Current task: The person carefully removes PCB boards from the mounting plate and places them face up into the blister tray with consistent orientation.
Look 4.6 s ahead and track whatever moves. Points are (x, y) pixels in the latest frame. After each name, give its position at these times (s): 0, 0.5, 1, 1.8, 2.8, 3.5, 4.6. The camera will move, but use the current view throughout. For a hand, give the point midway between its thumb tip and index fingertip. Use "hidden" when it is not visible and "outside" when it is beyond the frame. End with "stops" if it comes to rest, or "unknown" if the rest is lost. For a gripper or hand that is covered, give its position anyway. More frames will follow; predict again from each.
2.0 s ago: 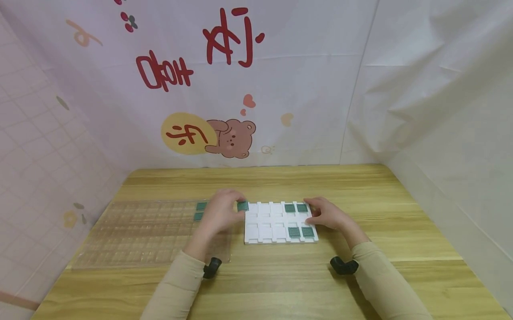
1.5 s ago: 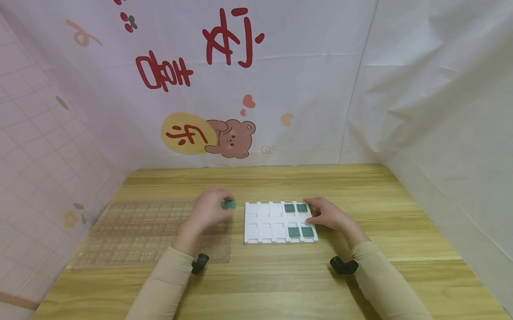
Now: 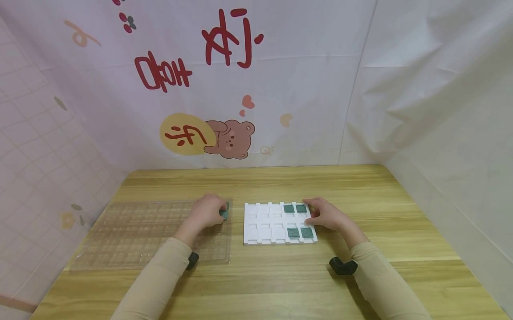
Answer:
left hand: (222, 216) (223, 217) (229, 209) (247, 206) (283, 213) (293, 207) (289, 210)

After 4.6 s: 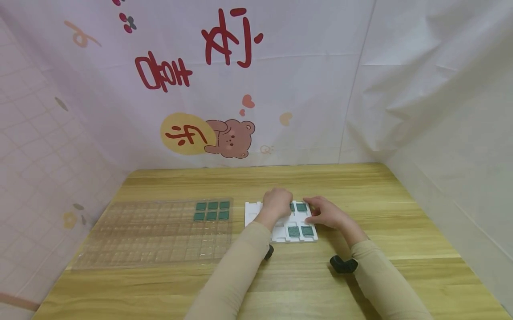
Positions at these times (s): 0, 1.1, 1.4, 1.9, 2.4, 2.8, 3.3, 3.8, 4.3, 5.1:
small green square PCB: (292, 207) (292, 208) (292, 207) (295, 203) (292, 204) (286, 207) (276, 207) (257, 210) (234, 209) (200, 221)
left hand: (289, 209) (290, 209) (291, 208) (296, 205) (294, 206) (288, 209) (278, 208) (258, 211) (234, 212) (202, 223)

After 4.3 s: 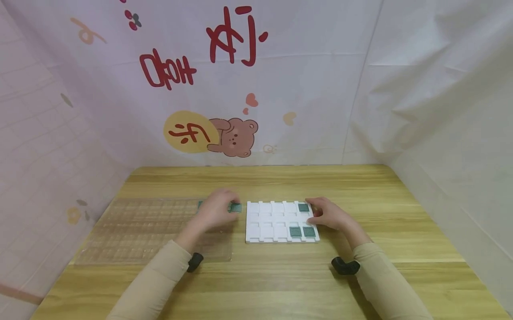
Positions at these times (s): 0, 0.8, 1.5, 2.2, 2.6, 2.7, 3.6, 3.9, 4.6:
small green square PCB: (236, 208) (202, 219) (199, 223) stops
left hand: (236, 211) (204, 221) (199, 226) (199, 227) (202, 223) (203, 221) (235, 217) (249, 215) (280, 216)

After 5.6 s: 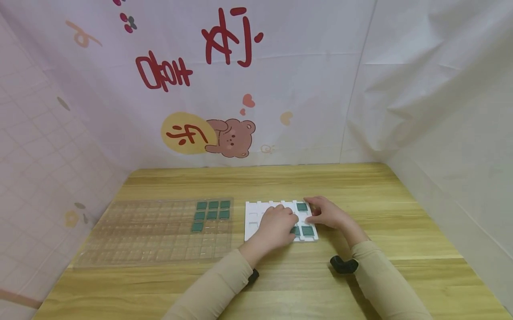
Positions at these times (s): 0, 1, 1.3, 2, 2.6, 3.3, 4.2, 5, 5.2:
small green square PCB: (295, 231) (297, 232) (296, 231) (297, 229) (293, 227) (281, 221) (253, 221) (223, 224) (218, 226)
left hand: (294, 231) (293, 233) (292, 235) (295, 233) (294, 230) (283, 224) (256, 223) (226, 227) (220, 228)

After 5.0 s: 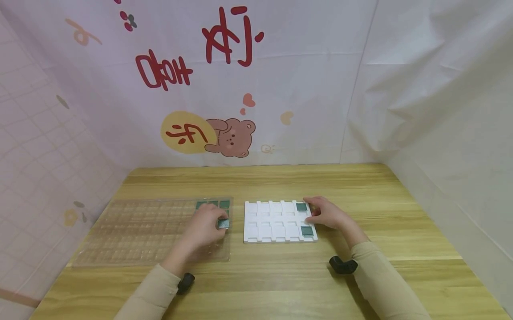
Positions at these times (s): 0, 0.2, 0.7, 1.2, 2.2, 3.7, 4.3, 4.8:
small green square PCB: (223, 224) (218, 226) (209, 224) stops
left hand: (225, 226) (220, 228) (210, 227) (208, 228) (210, 228) (218, 206) (255, 202) (285, 203)

